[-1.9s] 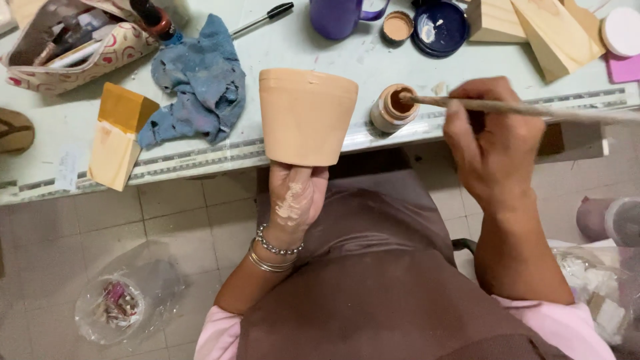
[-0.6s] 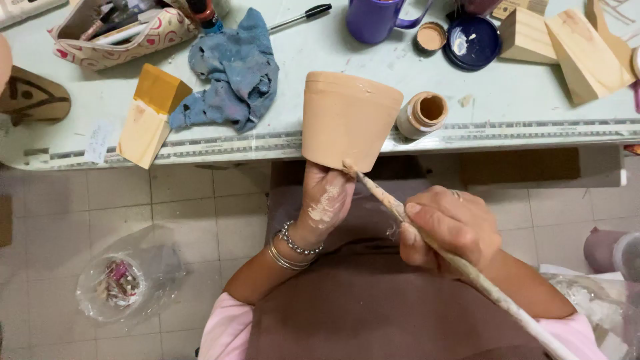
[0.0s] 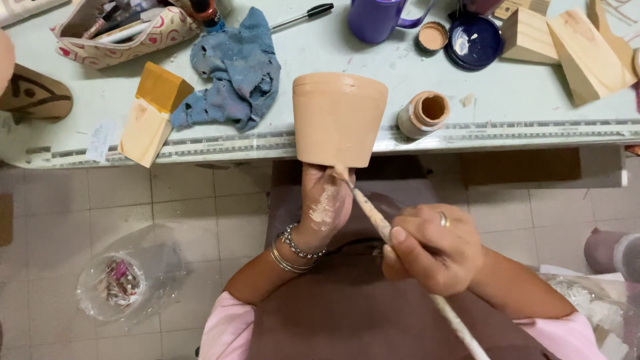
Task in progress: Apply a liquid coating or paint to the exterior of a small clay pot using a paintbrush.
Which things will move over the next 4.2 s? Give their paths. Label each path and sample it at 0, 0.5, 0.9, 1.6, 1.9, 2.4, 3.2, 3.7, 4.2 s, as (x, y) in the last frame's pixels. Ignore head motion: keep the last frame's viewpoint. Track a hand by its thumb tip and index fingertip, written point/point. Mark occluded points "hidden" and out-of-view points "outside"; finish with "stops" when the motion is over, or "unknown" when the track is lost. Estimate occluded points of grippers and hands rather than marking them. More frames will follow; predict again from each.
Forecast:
small beige clay pot: (338, 118) (348, 119) (357, 123) (370, 129) (376, 131) (370, 129) (370, 124) (373, 123) (370, 119)
long white paintbrush: (412, 260) (495, 225) (492, 261) (530, 227) (546, 209) (520, 244) (523, 230) (521, 208) (517, 224)
left hand: (340, 157)/(334, 136) (355, 153)/(357, 135) (369, 161)/(374, 143) (372, 169)/(379, 145) (376, 169)/(378, 142) (372, 168)/(370, 138) (362, 156)/(360, 126) (362, 152)/(358, 122) (357, 145)/(352, 116)
right hand: (409, 230)/(411, 220) (435, 207)/(434, 193) (431, 217)/(430, 208) (461, 202)/(460, 198) (488, 183)/(490, 171) (451, 208)/(451, 201) (470, 196)/(463, 189) (472, 196)/(462, 189) (474, 200)/(474, 186)

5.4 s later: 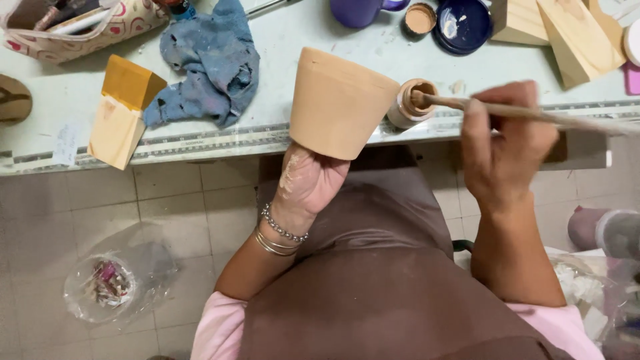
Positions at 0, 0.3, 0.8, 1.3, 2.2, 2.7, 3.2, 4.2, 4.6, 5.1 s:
small beige clay pot: (340, 103) (338, 107) (334, 110) (321, 106) (344, 120) (350, 124) (359, 128) (358, 126) (359, 130) (360, 131)
long white paintbrush: (525, 113) (480, 233) (465, 254) (408, 259) (503, 233) (522, 242) (534, 220) (548, 209) (544, 199) (558, 191)
left hand: (322, 128)/(334, 103) (314, 133)/(331, 109) (313, 136)/(328, 111) (306, 141)/(317, 116) (321, 142)/(334, 117) (326, 143)/(340, 113) (342, 150)/(345, 119) (343, 151)/(342, 120) (345, 155)/(340, 125) (357, 158)/(351, 125)
right hand: (473, 102)/(477, 105) (433, 207)/(430, 190) (412, 215)/(419, 203) (382, 231)/(384, 228) (419, 213)/(424, 201) (463, 200)/(469, 202) (486, 184)/(484, 173) (505, 179)/(505, 185) (508, 169)/(478, 173) (508, 161)/(491, 157)

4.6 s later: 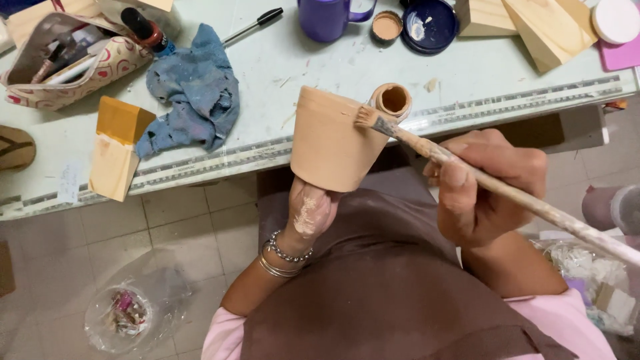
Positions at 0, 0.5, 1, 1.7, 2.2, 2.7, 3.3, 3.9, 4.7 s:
small beige clay pot: (338, 138) (338, 139) (340, 127) (348, 122) (343, 129) (337, 127) (335, 126) (327, 122) (315, 123)
long white paintbrush: (497, 187) (506, 177) (505, 171) (424, 124) (500, 185) (489, 234) (475, 266) (483, 238) (451, 59)
left hand: (327, 164)/(320, 135) (338, 165)/(330, 134) (334, 156)/(325, 123) (335, 162)/(329, 138) (335, 163)/(331, 146) (337, 163)/(337, 152) (335, 166)/(337, 161) (326, 165)/(332, 159) (313, 155)/(315, 135)
right hand: (457, 162)/(439, 168) (454, 155)/(445, 152) (476, 158)/(477, 142) (345, 171)/(398, 122) (462, 164)/(461, 156) (424, 214)/(419, 198) (410, 237)/(404, 221) (421, 214)/(412, 204) (407, 91)/(414, 91)

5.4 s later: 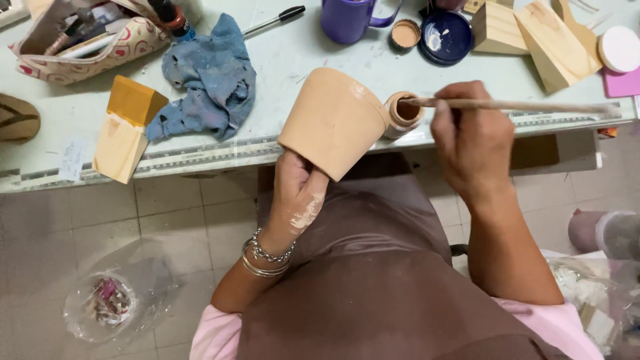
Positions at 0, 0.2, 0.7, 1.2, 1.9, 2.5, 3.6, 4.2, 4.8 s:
small beige clay pot: (332, 122) (335, 121) (344, 130) (349, 130) (354, 133) (350, 130) (340, 129) (343, 127) (348, 132)
long white paintbrush: (505, 105) (531, 145) (509, 209) (515, 203) (517, 198) (492, 258) (424, 275) (446, 266) (519, 198)
left hand: (329, 158)/(333, 143) (331, 159)/(335, 146) (338, 168)/(341, 157) (341, 173)/(343, 166) (342, 177)/(343, 174) (340, 170)/(343, 169) (338, 151)/(349, 146) (339, 165)/(349, 160) (342, 169)/(349, 144)
right hand: (443, 101)/(445, 98) (524, 139)/(523, 134) (463, 189)/(456, 178) (469, 188)/(451, 181) (466, 186)/(453, 188) (430, 235)/(426, 224) (389, 248)/(393, 242) (406, 238)/(406, 230) (484, 187)/(490, 187)

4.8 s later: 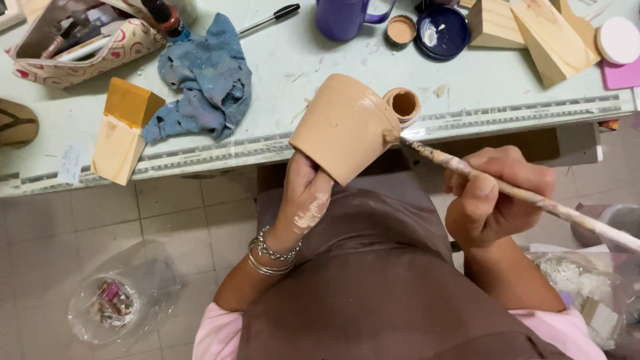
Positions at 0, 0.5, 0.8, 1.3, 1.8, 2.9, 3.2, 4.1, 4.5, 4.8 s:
small beige clay pot: (344, 128) (350, 131) (352, 132) (355, 136) (352, 135) (335, 122) (336, 122) (328, 117) stops
long white paintbrush: (515, 191) (514, 210) (515, 204) (524, 204) (514, 221) (462, 144) (442, 138) (413, 152) (433, 157) (487, 194)
left hand: (338, 165)/(345, 140) (339, 163)/(355, 136) (339, 164)/(358, 140) (346, 168)/(359, 142) (339, 162)/(349, 132) (313, 136)/(319, 113) (310, 137)/(317, 115) (302, 135)/(313, 115) (296, 137)/(306, 115) (293, 137)/(307, 116)
right hand: (479, 180)/(486, 181) (485, 184)/(492, 187) (475, 179)/(470, 165) (473, 176)/(467, 167) (469, 194)/(461, 189) (453, 140)/(439, 141) (443, 133)/(432, 137) (413, 153)/(408, 149) (423, 152)/(417, 153) (443, 174)/(444, 168)

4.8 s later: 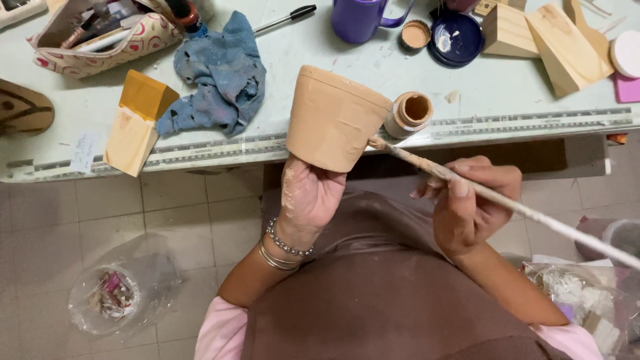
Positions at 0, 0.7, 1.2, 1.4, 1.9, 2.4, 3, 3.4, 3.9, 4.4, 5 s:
small beige clay pot: (336, 118) (339, 120) (341, 122) (344, 124) (346, 124) (349, 128) (349, 129) (343, 129) (352, 130) stops
long white paintbrush: (500, 200) (488, 240) (462, 271) (458, 258) (478, 264) (506, 231) (521, 208) (542, 188) (548, 191) (558, 190) (536, 215)
left hand: (306, 136)/(320, 116) (317, 141)/(325, 121) (326, 145)/(324, 123) (329, 148)/(325, 125) (335, 153)/(326, 123) (334, 151)/(324, 123) (338, 150)/(328, 124) (339, 152)/(329, 124) (348, 150)/(337, 120) (355, 151)/(346, 119) (355, 155)/(347, 120)
right hand: (457, 179)/(457, 173) (425, 219)/(424, 206) (413, 234)/(409, 228) (412, 228)/(413, 224) (422, 236)/(417, 224) (450, 194)/(462, 184) (485, 182)/(497, 172) (521, 170)/(530, 169) (508, 165)/(521, 170) (516, 158)/(530, 165) (488, 184)/(506, 179)

